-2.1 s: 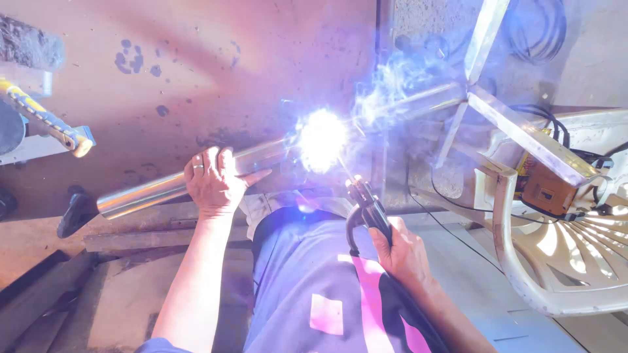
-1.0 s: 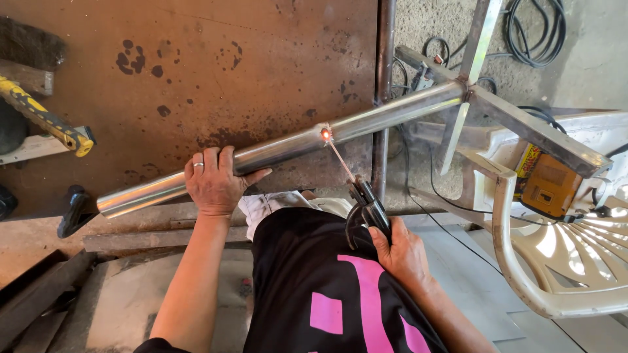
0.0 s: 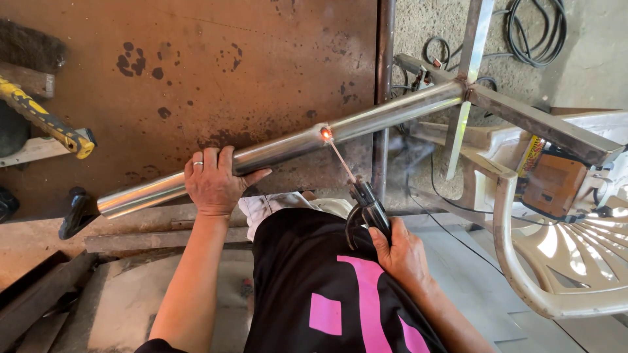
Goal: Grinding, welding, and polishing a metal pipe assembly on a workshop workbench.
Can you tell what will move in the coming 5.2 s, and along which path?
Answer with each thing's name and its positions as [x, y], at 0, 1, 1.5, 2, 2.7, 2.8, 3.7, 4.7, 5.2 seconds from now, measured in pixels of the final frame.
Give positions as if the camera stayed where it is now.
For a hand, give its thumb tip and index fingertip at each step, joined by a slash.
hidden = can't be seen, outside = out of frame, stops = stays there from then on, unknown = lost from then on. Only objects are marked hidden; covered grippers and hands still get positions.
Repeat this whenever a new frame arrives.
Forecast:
black welding electrode holder with rod: [371, 206] [373, 205] [372, 205] [374, 204] [377, 207] [377, 208] [378, 197] [369, 190] [368, 191]
right hand: [373, 230]/[387, 225] [374, 228]/[387, 222] [373, 228]/[388, 225] [374, 228]/[388, 225] [377, 229]/[389, 219] [377, 228]/[388, 219] [378, 222]/[389, 221] [368, 213]/[383, 215] [368, 214]/[381, 215]

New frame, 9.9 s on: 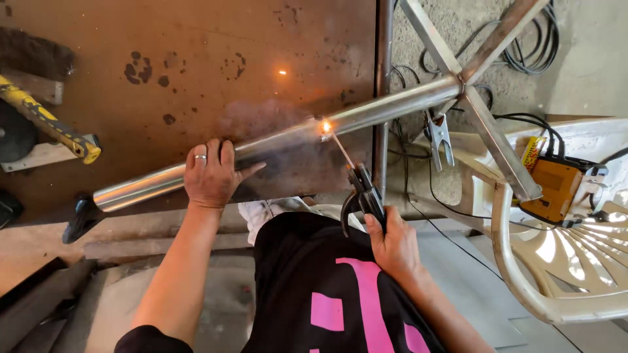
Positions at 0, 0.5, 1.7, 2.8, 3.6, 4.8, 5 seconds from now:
black welding electrode holder with rod: [367, 193] [365, 192] [362, 185] [364, 182] stops
right hand: [368, 216]/[379, 213] [366, 213]/[378, 216] [362, 207]/[377, 210] [362, 205]/[377, 211] [358, 201]/[375, 208] [359, 202]/[374, 207] [362, 204]/[372, 202]

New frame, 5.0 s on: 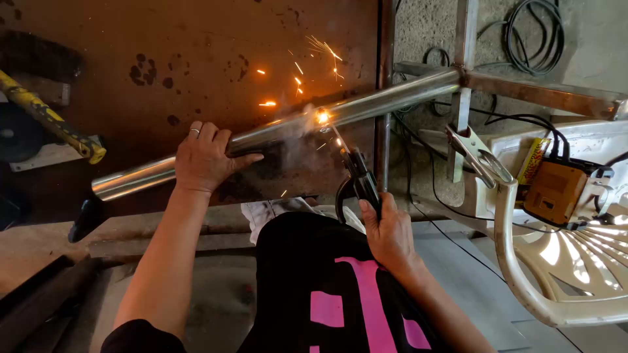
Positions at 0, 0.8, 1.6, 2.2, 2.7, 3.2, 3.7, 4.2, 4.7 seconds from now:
black welding electrode holder with rod: [361, 178] [359, 179] [358, 179] [358, 179] [357, 179] [359, 180] [357, 181] [373, 181] [379, 188]
right hand: [362, 202]/[373, 201] [358, 202]/[375, 208] [358, 203]/[371, 204] [359, 204]/[371, 201] [359, 204]/[371, 205] [360, 205]/[373, 206] [359, 205]/[371, 205] [369, 206]/[379, 207] [378, 211]/[386, 214]

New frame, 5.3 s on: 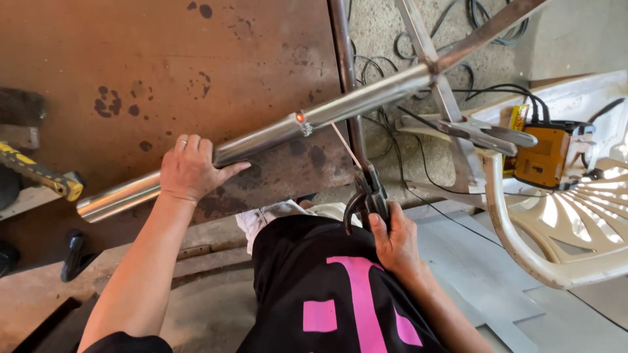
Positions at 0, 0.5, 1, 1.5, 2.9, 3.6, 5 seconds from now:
black welding electrode holder with rod: [374, 192] [356, 177] [351, 174] [353, 173] [349, 171] stops
right hand: [372, 214]/[378, 209] [356, 200]/[368, 203] [352, 197]/[365, 202] [353, 196]/[364, 199] stops

